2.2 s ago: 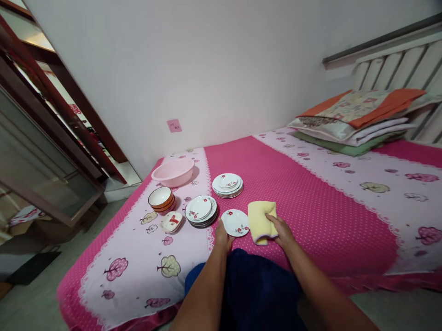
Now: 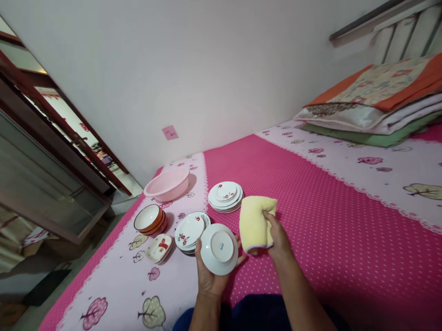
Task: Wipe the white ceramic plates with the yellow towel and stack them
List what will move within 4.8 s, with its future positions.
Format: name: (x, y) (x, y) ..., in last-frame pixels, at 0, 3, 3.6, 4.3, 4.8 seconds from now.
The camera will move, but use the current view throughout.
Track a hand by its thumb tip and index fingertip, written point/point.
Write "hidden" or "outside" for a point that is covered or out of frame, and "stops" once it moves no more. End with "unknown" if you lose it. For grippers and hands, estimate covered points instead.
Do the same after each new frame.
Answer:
yellow towel: (256, 222) (242, 263) (243, 240) (215, 261) (246, 237)
small white plate with red flowers: (220, 248) hidden (225, 252) (218, 236) (222, 248)
right hand: (260, 212)/(256, 210) (237, 246)/(228, 239) (236, 235)/(239, 229) (221, 262)/(211, 264) (252, 242)/(247, 240)

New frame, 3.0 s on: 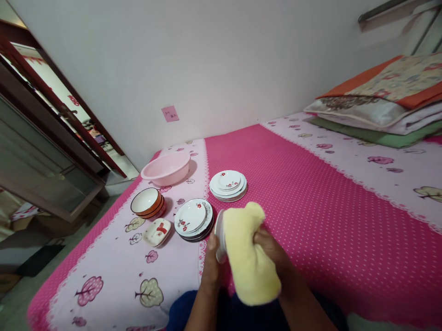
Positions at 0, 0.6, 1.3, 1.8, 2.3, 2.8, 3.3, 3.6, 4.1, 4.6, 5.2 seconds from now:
yellow towel: (249, 253) (248, 230) (218, 249) (250, 226) (212, 242) (244, 234) (249, 242) (240, 227) (225, 239) (239, 248) (244, 235)
small white plate with red flowers: hidden (228, 240) (222, 223) (223, 236) (222, 221) (225, 236) (227, 234) (228, 238) (226, 237) (223, 233) (227, 236)
right hand: (244, 235)/(233, 228) (241, 225)/(244, 218) (225, 251)/(214, 252) (256, 232)/(251, 230) (221, 248)/(211, 236) (244, 218)/(244, 216) (246, 225)/(246, 228) (241, 224)/(234, 214) (233, 245)/(218, 243) (247, 247)/(242, 252) (242, 224)/(239, 216)

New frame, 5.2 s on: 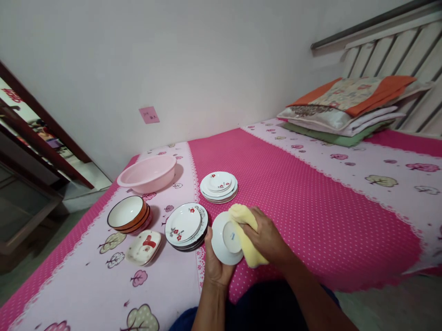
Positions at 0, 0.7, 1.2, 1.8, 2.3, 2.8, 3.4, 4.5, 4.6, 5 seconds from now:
yellow towel: (247, 234) (251, 263) (250, 252) (257, 232) (239, 231) (247, 258) (261, 225) (280, 213) (279, 213) (235, 220)
small white plate with red flowers: (228, 238) (221, 235) (225, 243) (234, 241) (232, 248) (228, 238) (228, 233) (238, 231) (238, 231) (234, 234)
left hand: (211, 227)/(223, 216) (204, 227)/(218, 216) (219, 227)/(238, 222) (219, 225)/(236, 220) (220, 225)/(233, 220) (212, 225)/(229, 219) (232, 234)/(236, 226) (226, 231)/(223, 222) stops
right hand: (243, 223)/(238, 215) (241, 243)/(237, 245) (252, 227)/(239, 220) (252, 216)/(253, 215) (234, 233)/(227, 218) (251, 258)/(244, 263) (259, 214)/(259, 209) (284, 204)/(286, 200) (282, 204)/(284, 200) (242, 228)/(233, 213)

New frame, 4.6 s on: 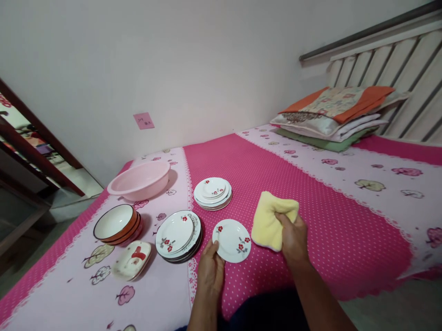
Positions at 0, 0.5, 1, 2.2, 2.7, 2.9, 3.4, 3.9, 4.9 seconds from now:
yellow towel: (272, 221) (229, 228) (249, 238) (248, 229) (235, 222) (236, 221) (238, 217) (226, 233) (224, 233)
small white plate with red flowers: (231, 240) (227, 243) (230, 240) (227, 235) (224, 238) (221, 240) (225, 234) (217, 187) (213, 188)
left hand: (219, 241)/(216, 231) (219, 237)/(219, 230) (217, 238)/(217, 232) (215, 234)/(215, 227) (236, 252)/(213, 226) (235, 252)/(207, 226) (236, 245)/(209, 215) (222, 197)/(208, 178) (215, 197)/(214, 178)
right hand: (275, 212)/(277, 207) (236, 237)/(227, 221) (254, 236)/(250, 235) (239, 225)/(237, 222) (232, 230)/(228, 221) unknown

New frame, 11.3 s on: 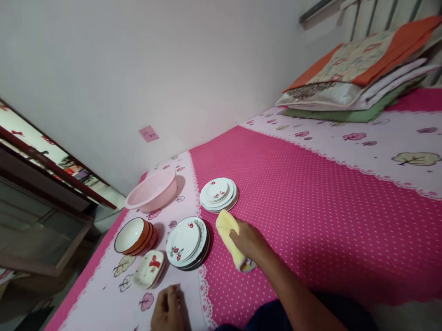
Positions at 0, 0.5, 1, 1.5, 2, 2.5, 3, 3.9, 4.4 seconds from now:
yellow towel: (231, 237) (232, 237) (238, 231) (226, 231) (224, 234) (223, 233) (224, 233) (226, 247) (216, 230)
small white plate with red flowers: (184, 241) (184, 241) (184, 241) (184, 241) (184, 241) (185, 241) (183, 231) (200, 223) (188, 228)
left hand: (173, 287)/(179, 290) (180, 288)/(183, 290) (179, 291)/(183, 290) (176, 288)/(179, 287) (173, 241)/(172, 235) (173, 232)/(170, 237) (172, 227)/(167, 225) (181, 224)/(189, 213) (169, 231)/(176, 219)
right hand: (233, 231)/(232, 223) (234, 232)/(235, 227) (239, 222)/(239, 226) (224, 220)/(226, 223) (222, 222)/(224, 226) (220, 223)/(224, 225) (221, 224)/(223, 225) (215, 230)/(217, 225) (207, 224)/(212, 217)

